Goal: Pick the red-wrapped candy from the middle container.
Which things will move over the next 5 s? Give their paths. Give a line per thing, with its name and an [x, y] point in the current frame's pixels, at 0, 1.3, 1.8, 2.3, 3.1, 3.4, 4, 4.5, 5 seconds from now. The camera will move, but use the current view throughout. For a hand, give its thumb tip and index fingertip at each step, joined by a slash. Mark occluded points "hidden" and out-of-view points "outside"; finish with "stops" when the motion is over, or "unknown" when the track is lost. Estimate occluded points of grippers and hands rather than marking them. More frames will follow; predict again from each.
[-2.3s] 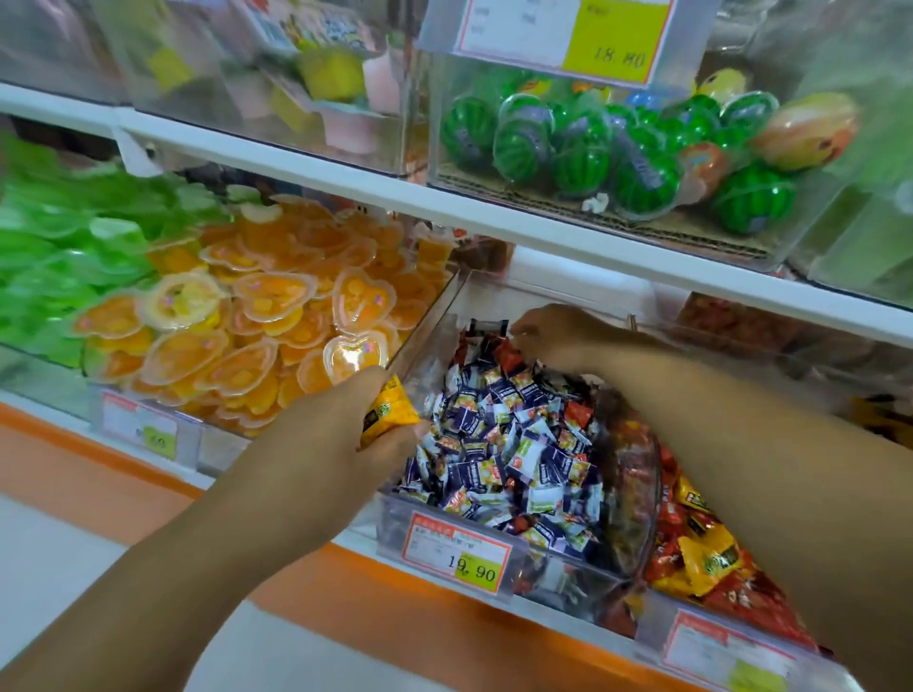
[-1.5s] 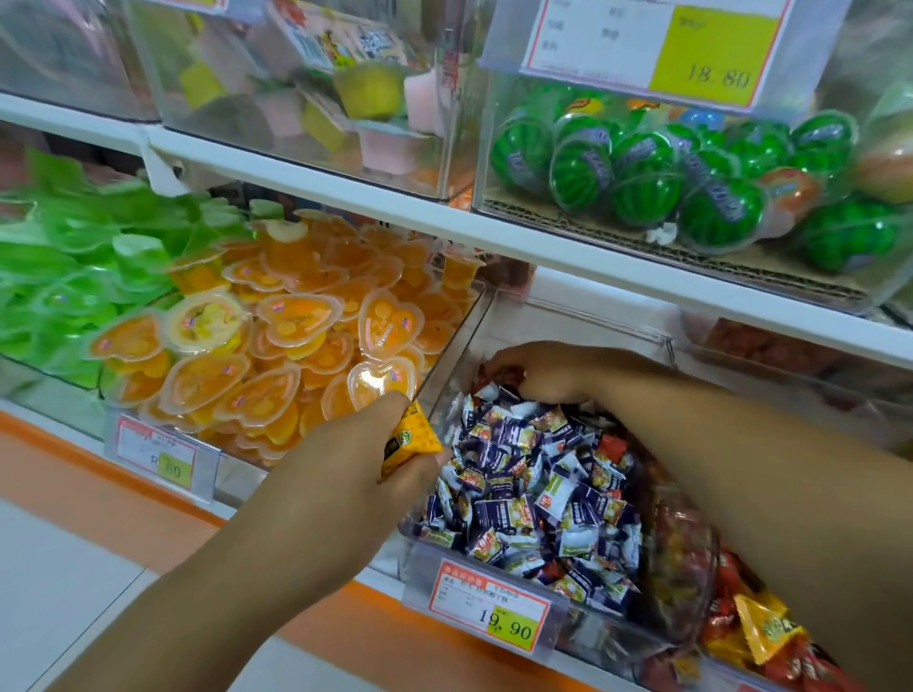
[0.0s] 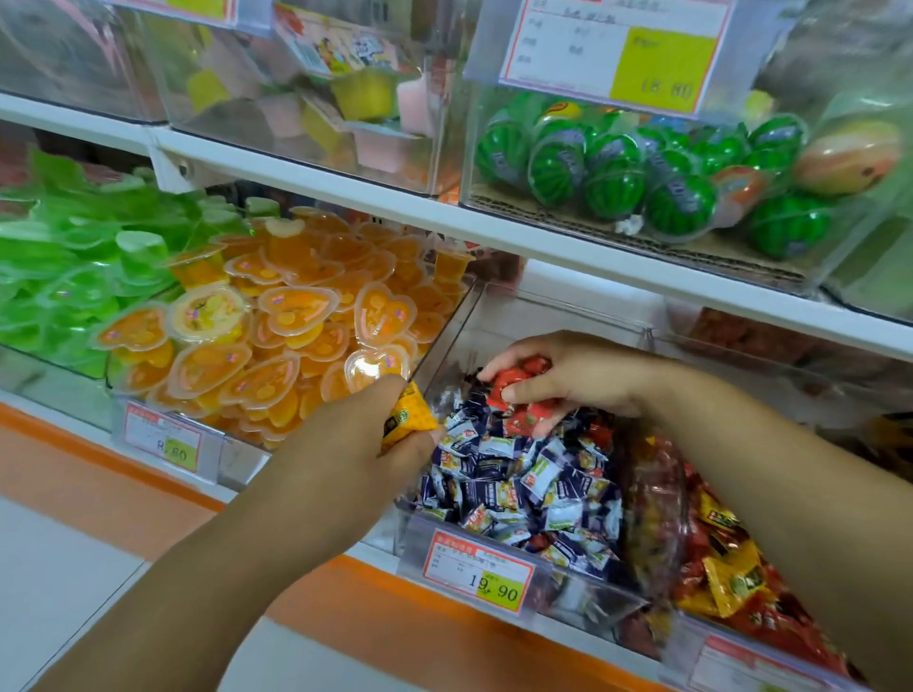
yellow-wrapped candy: [409, 415] [432, 435] [447, 433] [463, 431] [427, 413] [426, 411] [419, 416] [420, 418] [442, 427]
bunch of red-wrapped candies: [521, 392] [592, 414] hidden hidden hidden hidden hidden hidden hidden
bunch of red-wrapped candies: hidden hidden [568, 382] [568, 382] [568, 382] [568, 382] [568, 382] [504, 404] [587, 422]
left hand: [441, 420]/[399, 436] [473, 443]/[424, 460] unknown
right hand: [502, 399]/[479, 381] [573, 424]/[551, 410] [762, 464]/[782, 467] [685, 372]/[639, 361] [523, 398]/[508, 392] [510, 395]/[489, 380] [545, 393]/[528, 390] [495, 428]/[478, 409] [580, 456]/[564, 445]

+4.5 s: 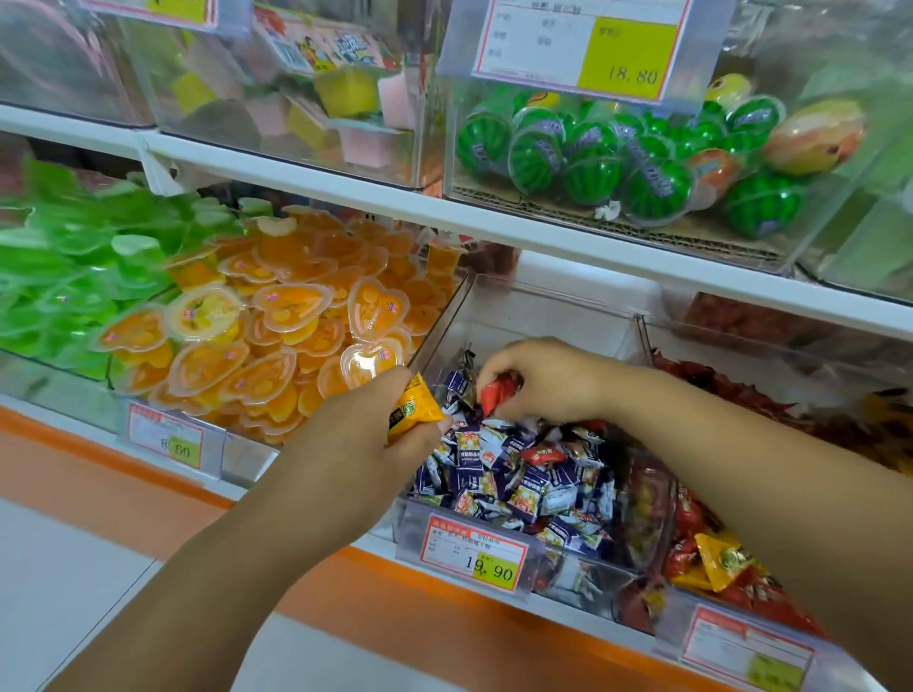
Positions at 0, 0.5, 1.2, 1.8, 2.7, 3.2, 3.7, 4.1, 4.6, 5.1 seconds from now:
yellow-wrapped candy: [414, 407] [435, 415] [440, 410] [441, 411] [434, 408] [442, 416] [442, 414] [437, 417] stops
bunch of red-wrapped candies: [498, 392] [579, 407] [673, 369] hidden hidden hidden hidden hidden hidden hidden
red-wrapped candy: hidden hidden hidden [607, 421] [546, 370] [573, 380] [589, 377] hidden hidden hidden
left hand: [451, 412]/[407, 429] [471, 421]/[426, 436] [475, 415]/[437, 433] [484, 419]/[443, 433] [467, 413]/[423, 430] [476, 420]/[431, 441] [477, 418]/[432, 437] [475, 422]/[429, 439] [463, 412]/[422, 434] [470, 417]/[425, 436]
right hand: [490, 416]/[473, 399] [574, 440]/[557, 430] [660, 394]/[692, 380] [732, 364]/[703, 358] [530, 411]/[500, 375] [545, 397]/[536, 397] [571, 367]/[554, 369] [659, 376]/[652, 369] [583, 446]/[540, 390] [555, 424]/[522, 404]

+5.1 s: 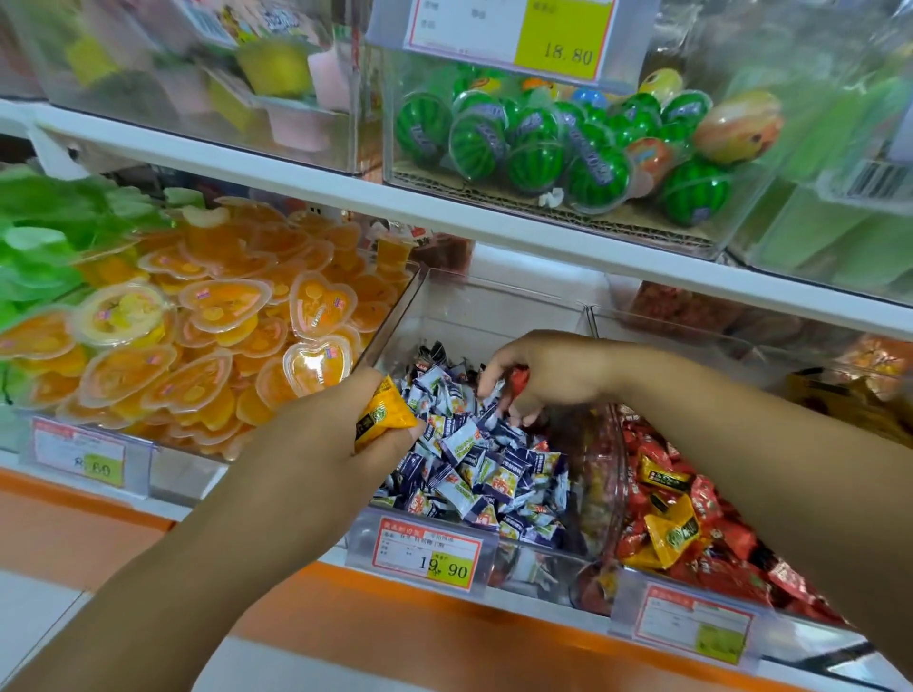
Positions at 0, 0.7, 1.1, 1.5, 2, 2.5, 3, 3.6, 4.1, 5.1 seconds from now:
yellow-wrapped candy: [384, 412] [389, 415] [386, 413] [400, 423] [413, 425] [398, 430] [384, 420] [422, 439] [420, 439] [375, 417]
bunch of red-wrapped candies: [516, 380] [528, 420] [535, 442] [536, 398] hidden hidden hidden hidden hidden hidden
bunch of red-wrapped candies: hidden hidden hidden hidden [565, 447] [544, 440] [528, 428] [647, 378] hidden hidden
left hand: [422, 414]/[375, 436] [424, 415]/[380, 437] [424, 415]/[378, 438] [438, 429]/[392, 451] [454, 434]/[413, 450] [434, 434]/[395, 458] [417, 423]/[367, 445] [458, 446]/[406, 466] [462, 448]/[414, 467] [416, 416]/[373, 435]
right hand: [511, 417]/[478, 398] [549, 448]/[517, 424] [542, 478]/[514, 448] [537, 406]/[519, 394] [686, 396]/[670, 373] [558, 435]/[524, 431] [543, 452]/[526, 442] [628, 389]/[635, 368] [683, 357]/[645, 356] [515, 419]/[489, 394]

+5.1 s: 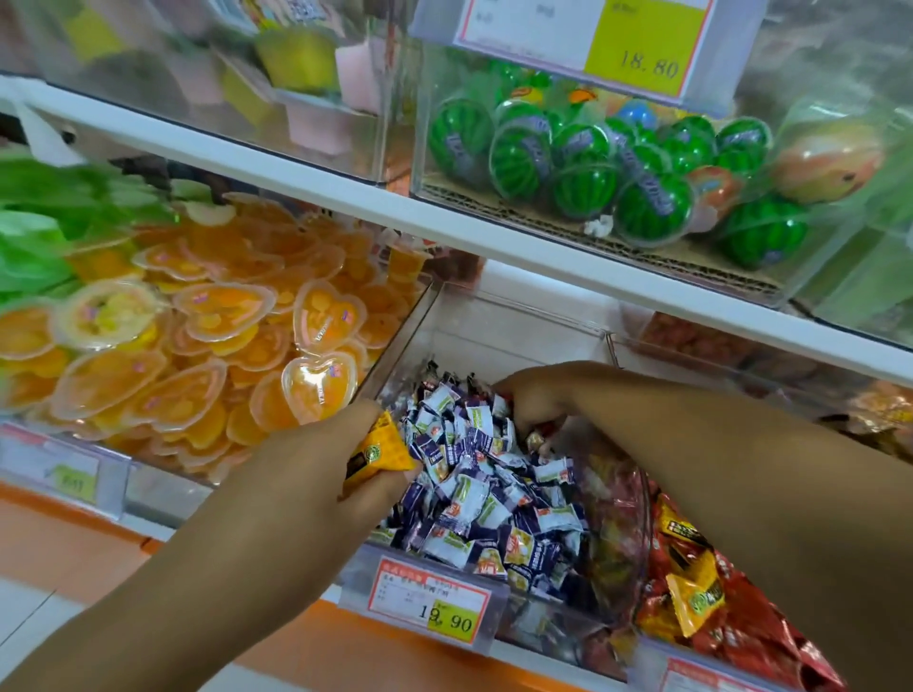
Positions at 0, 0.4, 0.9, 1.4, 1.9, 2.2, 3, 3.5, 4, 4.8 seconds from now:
yellow-wrapped candy: [379, 451] [374, 450] [376, 466] [395, 462] [407, 472] [442, 487] [390, 449] [405, 465] [413, 489] [361, 462]
red-wrapped candy: hidden [498, 386] [464, 436] [502, 438] hidden hidden hidden hidden hidden hidden
left hand: [425, 452]/[376, 472] [413, 454]/[357, 482] [413, 471]/[362, 494] [434, 468]/[384, 495] [454, 482]/[414, 490] [486, 507]/[443, 518] [427, 456]/[378, 478] [442, 474]/[389, 495] [451, 511]/[400, 521] [396, 470]/[357, 489]
right hand: [523, 447]/[496, 417] [489, 424]/[472, 389] [483, 466]/[449, 411] [502, 447]/[483, 427] [691, 474]/[680, 423] [664, 484]/[659, 430] [510, 436]/[505, 429] [520, 407]/[499, 382] [714, 420]/[700, 390] [502, 449]/[492, 391]

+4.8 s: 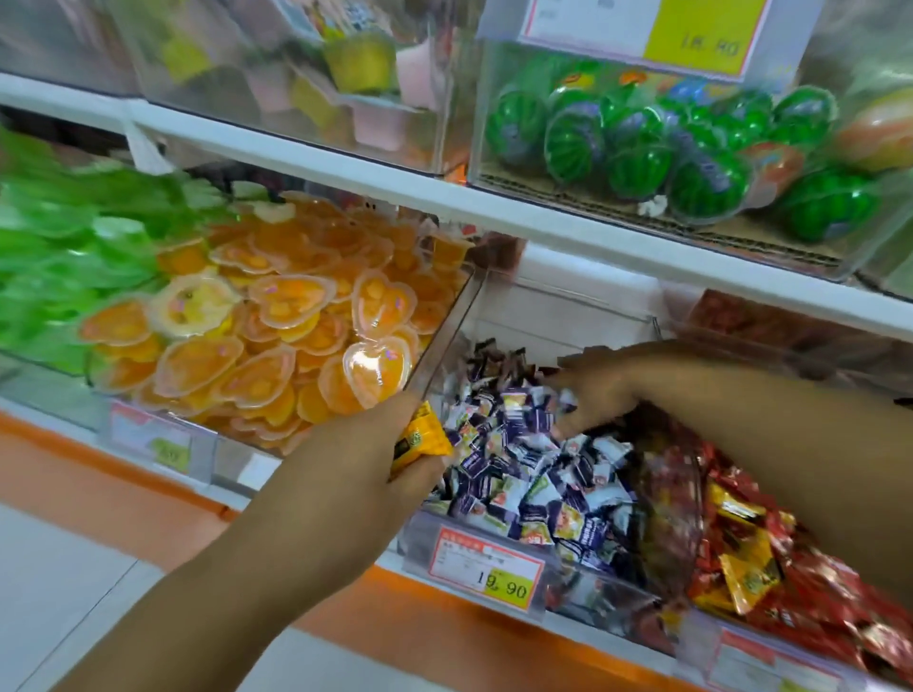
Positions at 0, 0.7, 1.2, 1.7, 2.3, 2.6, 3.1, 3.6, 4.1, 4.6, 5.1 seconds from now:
red-wrapped candy: hidden hidden hidden hidden [458, 411] [458, 411] [458, 411] [458, 411] [458, 411] [465, 385] [463, 412]
left hand: [453, 445]/[419, 461] [457, 447]/[461, 417] [455, 454]/[471, 396] [452, 456]/[470, 399] [447, 455]/[464, 409] [446, 450]/[456, 407] [448, 459]/[467, 406] [446, 452]/[461, 417] [445, 451]/[460, 419] stops
right hand: [547, 432]/[534, 376] [509, 445]/[488, 403] [513, 383]/[498, 374] [550, 424]/[500, 409] [506, 396]/[514, 379] [529, 416]/[510, 405] [540, 456]/[506, 413] [538, 408]/[513, 369] [509, 390]/[500, 356] [470, 390]/[473, 388] [449, 425]/[449, 419]

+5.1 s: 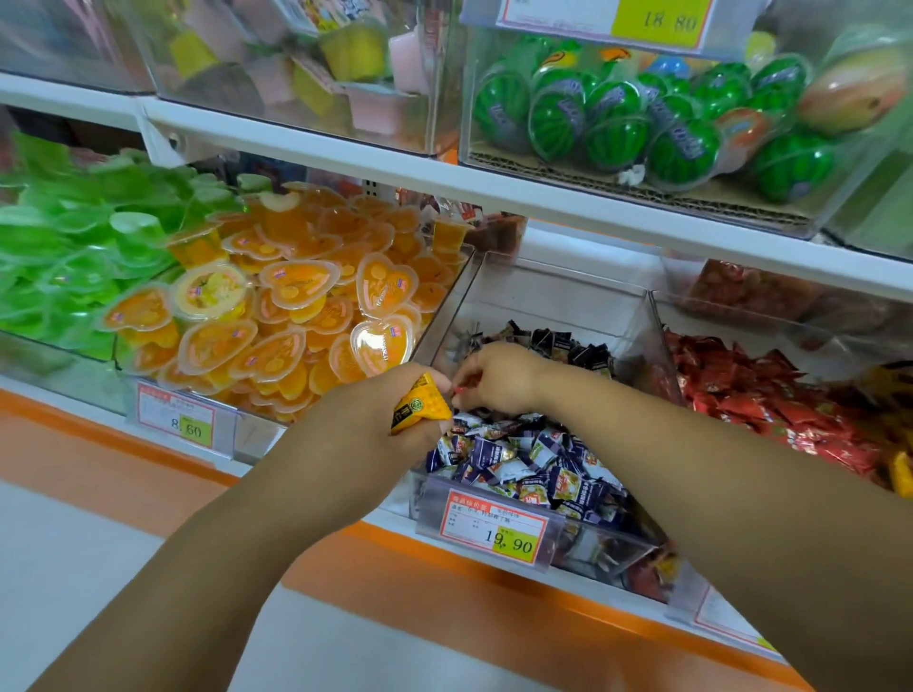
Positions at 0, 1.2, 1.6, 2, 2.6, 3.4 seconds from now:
yellow-wrapped candy: [421, 404] [421, 411] [409, 415] stops
red-wrapped candy: hidden hidden hidden [529, 450] [521, 449] [493, 439]
right hand: [453, 400]/[453, 395] [577, 409]/[544, 391] [469, 506]/[433, 411] [495, 413]/[470, 356] [526, 456]/[496, 449] [484, 467]/[466, 466]

